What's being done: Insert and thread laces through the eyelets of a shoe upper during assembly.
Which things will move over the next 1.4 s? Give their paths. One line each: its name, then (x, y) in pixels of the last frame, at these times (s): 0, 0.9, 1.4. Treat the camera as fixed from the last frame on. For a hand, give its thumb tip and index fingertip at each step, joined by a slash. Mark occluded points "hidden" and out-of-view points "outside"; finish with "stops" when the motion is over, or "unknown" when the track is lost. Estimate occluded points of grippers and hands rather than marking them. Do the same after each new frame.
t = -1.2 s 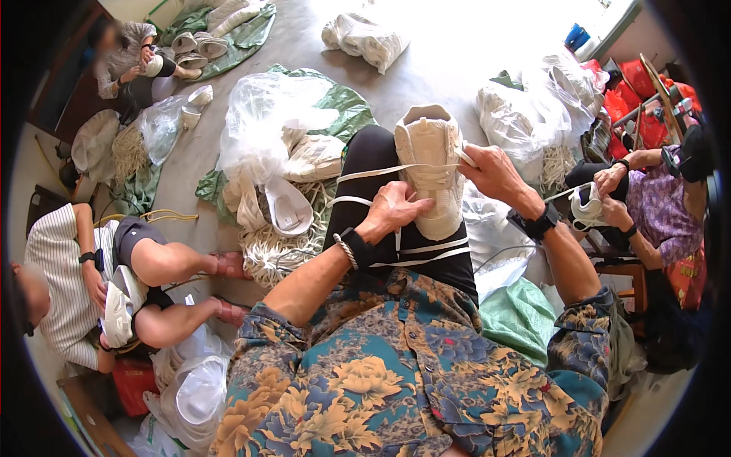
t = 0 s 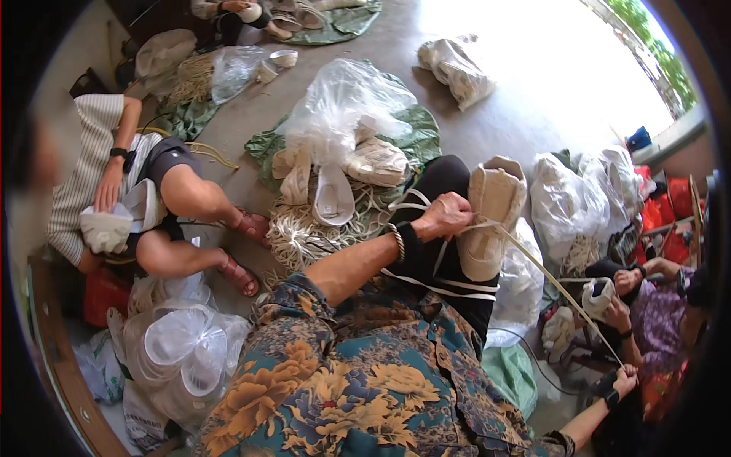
left hand: (474, 215)/(467, 226) (464, 206)/(461, 215) (465, 206)/(457, 207)
right hand: (640, 348)/(635, 359) (583, 294)/(578, 291) (506, 225)/(499, 233)

